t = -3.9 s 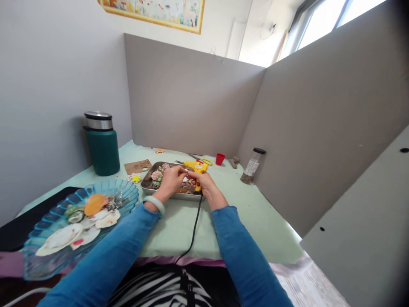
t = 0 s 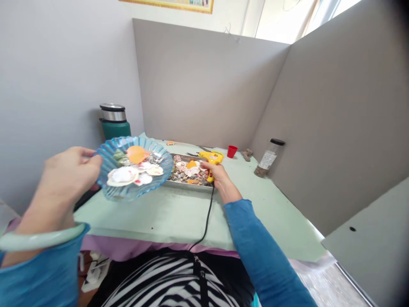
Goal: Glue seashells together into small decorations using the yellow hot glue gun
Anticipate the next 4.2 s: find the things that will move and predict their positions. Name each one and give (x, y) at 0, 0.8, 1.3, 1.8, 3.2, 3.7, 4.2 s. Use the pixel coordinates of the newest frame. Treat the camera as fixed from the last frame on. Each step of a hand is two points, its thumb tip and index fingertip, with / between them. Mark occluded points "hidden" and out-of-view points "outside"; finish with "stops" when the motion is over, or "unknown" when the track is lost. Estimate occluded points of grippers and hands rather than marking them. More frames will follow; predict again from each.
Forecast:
blue scalloped dish: (134, 167) (204, 120) (253, 188) (245, 185) stops
large orange shell: (137, 154) (196, 167) (196, 167) (196, 167) (196, 167) (196, 167) hidden
left hand: (94, 160)/(90, 159) (193, 102)/(187, 90) (249, 170)/(251, 171) (197, 159)/(198, 158) unknown

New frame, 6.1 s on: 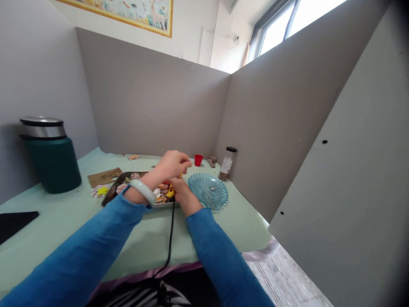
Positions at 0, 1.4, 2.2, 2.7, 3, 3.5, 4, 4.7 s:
left hand: (190, 165)/(189, 171) (163, 188)/(160, 187) (160, 184)/(163, 183) (156, 180)/(158, 181) (153, 173)/(156, 174) (159, 176)/(158, 177) (157, 179)/(156, 179) (165, 176)/(161, 174)

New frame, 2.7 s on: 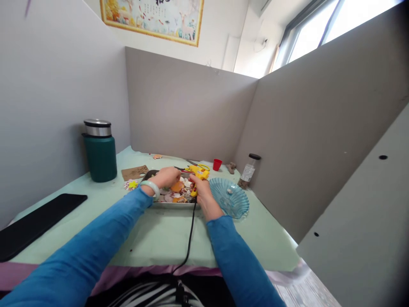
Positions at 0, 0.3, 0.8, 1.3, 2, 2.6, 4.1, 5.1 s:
large orange shell: (178, 186) (180, 178) (182, 180) (180, 182) (181, 181) (180, 181) (170, 173) (168, 173)
left hand: (177, 180)/(178, 181) (176, 173)/(177, 175) (180, 177)/(179, 177) (178, 179)/(177, 179) (187, 177)/(182, 174) (185, 175)/(182, 175) (175, 167)/(171, 169) (172, 166)/(170, 167)

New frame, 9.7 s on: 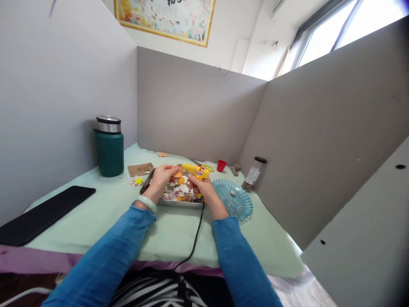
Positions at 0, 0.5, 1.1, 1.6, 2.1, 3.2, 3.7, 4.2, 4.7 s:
large orange shell: (177, 174) (176, 172) (177, 173) (177, 173) (176, 173) (176, 172) (180, 174) (183, 179) (184, 179)
left hand: (181, 168)/(175, 169) (180, 167)/(174, 168) (182, 167)/(174, 168) (182, 167)/(174, 168) (182, 167)/(174, 168) (179, 165)/(173, 167) (184, 168)/(176, 169) (191, 172)/(183, 173) (190, 173)/(188, 173)

